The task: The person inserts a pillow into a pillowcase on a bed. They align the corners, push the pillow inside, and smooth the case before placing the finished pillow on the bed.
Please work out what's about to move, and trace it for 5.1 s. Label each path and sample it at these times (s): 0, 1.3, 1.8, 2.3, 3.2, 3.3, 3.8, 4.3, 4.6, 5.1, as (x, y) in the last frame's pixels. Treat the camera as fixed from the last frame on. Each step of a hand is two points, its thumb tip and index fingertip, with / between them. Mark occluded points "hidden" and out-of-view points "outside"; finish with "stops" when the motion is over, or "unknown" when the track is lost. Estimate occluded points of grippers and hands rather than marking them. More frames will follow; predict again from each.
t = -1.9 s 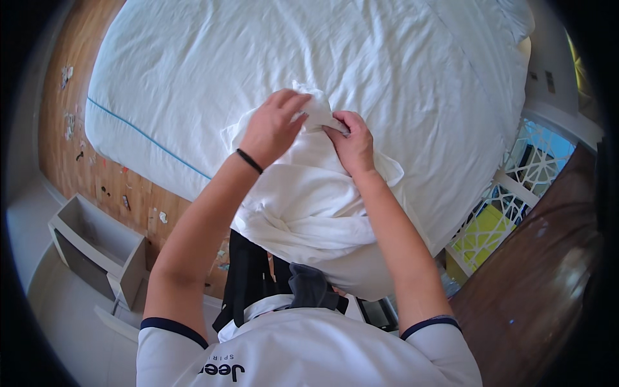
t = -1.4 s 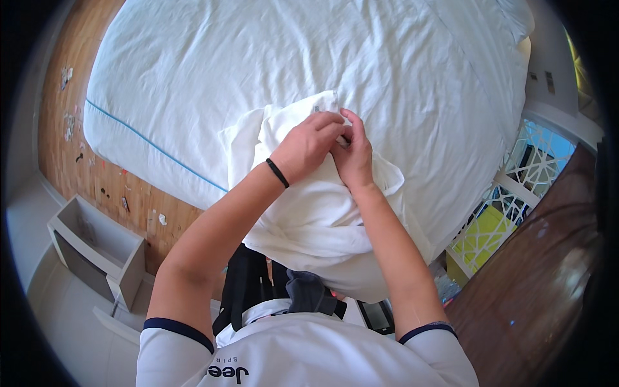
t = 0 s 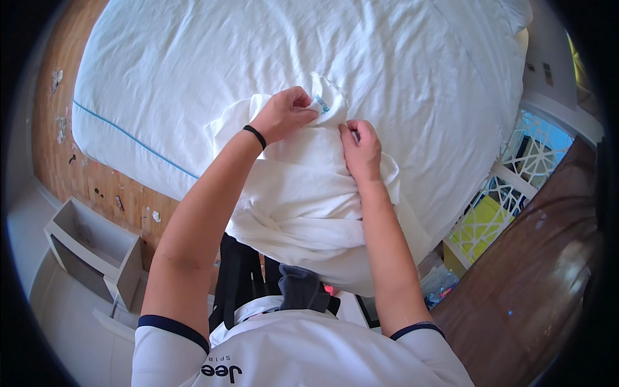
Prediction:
white pillowcase with blue logo: (302, 179) (301, 174) (300, 175) (303, 185) (295, 166) (291, 167) (274, 153) (268, 161) (274, 160) (278, 164)
off-white pillow: (340, 266) (344, 265) (396, 239) (397, 244) (318, 276) (322, 278) (292, 260) (284, 259) (294, 257) (301, 264)
left hand: (314, 113)/(306, 110) (320, 134)/(311, 103) (317, 104)/(309, 106) (328, 106)/(321, 109) (236, 221)/(252, 201) (241, 220)/(254, 205) (232, 199)/(234, 188) (232, 215)/(235, 202) (235, 208)/(240, 199) (234, 210)/(244, 200)
right hand: (342, 126)/(349, 128) (336, 111)/(337, 111) (348, 128)/(355, 125) (333, 139)/(337, 138) (282, 232)/(276, 222) (272, 238)/(270, 226) (263, 203)/(255, 196) (256, 214)/(250, 209) (264, 217)/(260, 206) (265, 218)/(261, 213)

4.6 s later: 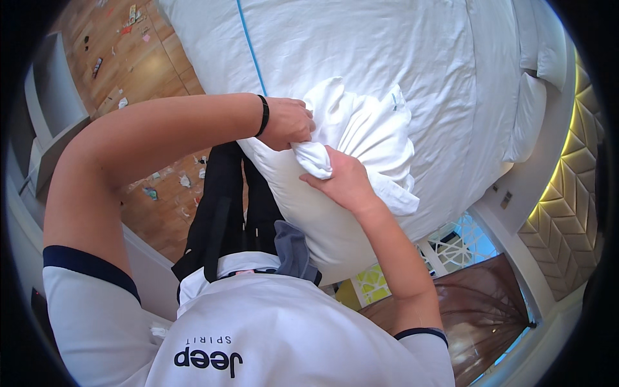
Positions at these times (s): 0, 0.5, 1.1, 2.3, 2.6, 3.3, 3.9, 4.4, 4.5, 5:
white pillowcase with blue logo: (363, 135) (359, 140) (355, 143) (347, 134) (348, 134) (388, 186) (402, 229) (399, 205) (394, 200) (395, 177)
off-white pillow: (324, 218) (325, 227) (317, 227) (321, 220) (327, 225) (362, 267) (369, 292) (364, 276) (362, 272) (356, 266)
left hand: (288, 147)/(297, 142) (279, 147)/(294, 145) (263, 142)/(284, 142) (236, 145)/(253, 140) (235, 155)/(255, 146) (291, 196)/(314, 178) (353, 226)/(356, 205) (322, 220)/(333, 202) (325, 214)/(346, 207) (353, 173)/(349, 161)
right hand: (317, 171)/(317, 160) (313, 172)/(314, 165) (305, 177)/(303, 164) (286, 141)/(297, 127) (285, 155)/(296, 139) (390, 203)/(394, 191) (407, 225)/(412, 215) (400, 200)/(407, 189) (397, 201)/(404, 190) (368, 212)/(402, 191)

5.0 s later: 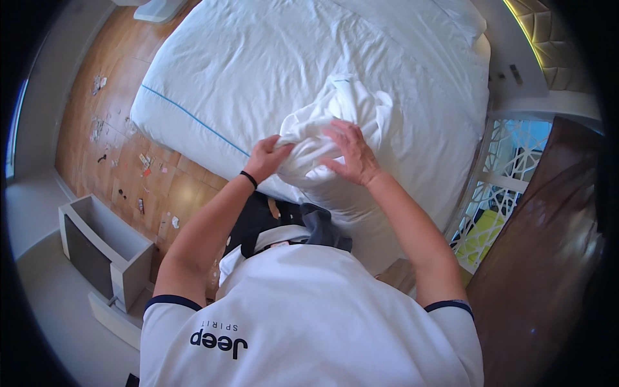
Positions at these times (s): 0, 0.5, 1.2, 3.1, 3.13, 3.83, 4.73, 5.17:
white pillowcase with blue logo: (329, 128) (324, 151) (309, 146) (318, 152) (320, 151) (316, 151) (313, 153) (306, 157)
off-white pillow: (366, 213) (386, 207) (364, 208) (365, 198) (366, 197) (361, 196) (361, 201) (359, 206)
left hand: (293, 146)/(293, 144) (261, 150)/(261, 150) (269, 137)/(268, 131) (314, 106)/(318, 98) (314, 104)/(318, 99) (317, 115)/(309, 108) (307, 107)/(306, 103) (296, 117)/(298, 114)
right hand: (323, 161)/(326, 129) (353, 216)/(342, 202) (334, 136)/(328, 131) (330, 115)/(328, 109) (329, 115)/(328, 109) (335, 114)/(339, 105) (323, 112)/(328, 107) (322, 108)/(326, 108)

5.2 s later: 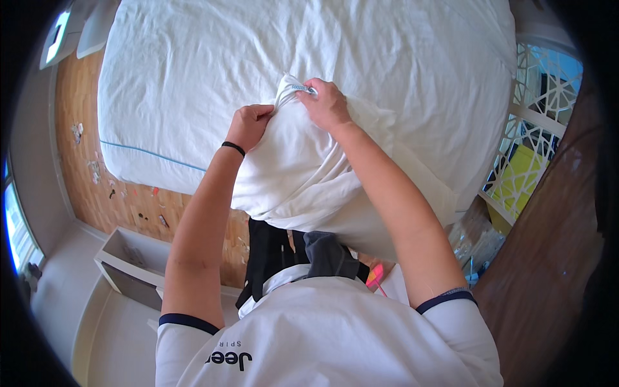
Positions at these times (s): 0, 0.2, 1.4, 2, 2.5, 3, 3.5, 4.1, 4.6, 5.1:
white pillowcase with blue logo: (295, 163) (294, 160) (299, 142) (308, 141) (310, 146) (302, 148) (324, 157) (354, 211) (203, 173) (193, 186)
off-white pillow: (372, 213) (371, 211) (389, 194) (389, 213) (399, 213) (377, 222) (400, 216) (404, 280) (313, 237) (286, 235)
left hand: (268, 113)/(270, 105) (268, 101)/(271, 93) (229, 165)/(235, 172) (258, 178)/(255, 174) (253, 188)/(242, 183) (278, 100)/(253, 90) (307, 94)/(296, 90) (382, 147)/(383, 114) (165, 183)/(154, 157) (171, 193)/(168, 186)
right hand: (296, 93)/(304, 87) (298, 92)/(305, 82) (287, 213)/(276, 203) (291, 216)/(282, 207) (311, 218)/(309, 212) (323, 179)/(323, 164) (360, 161)/(371, 164) (396, 161)/(410, 147) (226, 237)/(211, 222) (199, 190)/(196, 190)

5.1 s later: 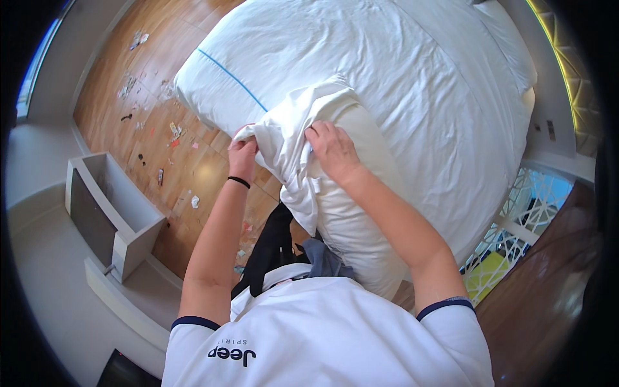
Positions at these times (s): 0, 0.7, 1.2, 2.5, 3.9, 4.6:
white pillowcase with blue logo: (295, 140) (327, 141) (323, 148) (322, 153) (327, 148) (322, 147)
off-white pillow: (356, 218) (374, 233) (372, 234) (381, 240) (379, 239) (376, 233)
left hand: (253, 136)/(253, 129) (298, 164)/(291, 146) (298, 213)/(301, 205) (352, 190)/(351, 180) (327, 212)/(328, 207) (341, 168)/(338, 138)
right hand: (314, 143)/(312, 142) (367, 185)/(365, 177) (383, 174)/(384, 174) (379, 176)/(377, 173) (365, 196)/(365, 187) (367, 155)/(371, 152)

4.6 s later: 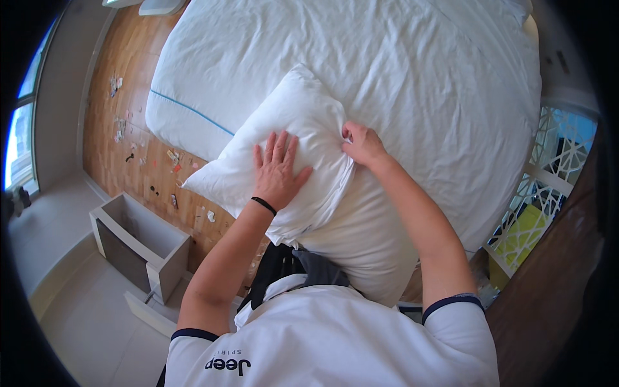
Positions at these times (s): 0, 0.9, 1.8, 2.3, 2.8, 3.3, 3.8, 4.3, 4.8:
white pillowcase with blue logo: (285, 150) (299, 94) (244, 122) (248, 140) (261, 138) (275, 130) (272, 134) (289, 136) (280, 138)
off-white pillow: (366, 232) (381, 196) (330, 196) (353, 213) (366, 215) (371, 214) (373, 213) (376, 223) (369, 219)
left hand: (308, 170)/(295, 138) (302, 162)/(284, 130) (241, 178)/(235, 179) (304, 218)/(298, 208) (324, 215)/(322, 207) (341, 182)/(335, 172) (327, 183)/(325, 176) (335, 173)/(331, 145) (309, 178)/(309, 153)
right hand: (344, 143)/(348, 137) (333, 104)/(346, 96) (278, 113)/(264, 108) (308, 155)/(293, 145) (336, 148)/(321, 140) (364, 155)/(378, 156) (333, 139)/(332, 134) (362, 162)/(368, 158) (343, 128)/(347, 113)

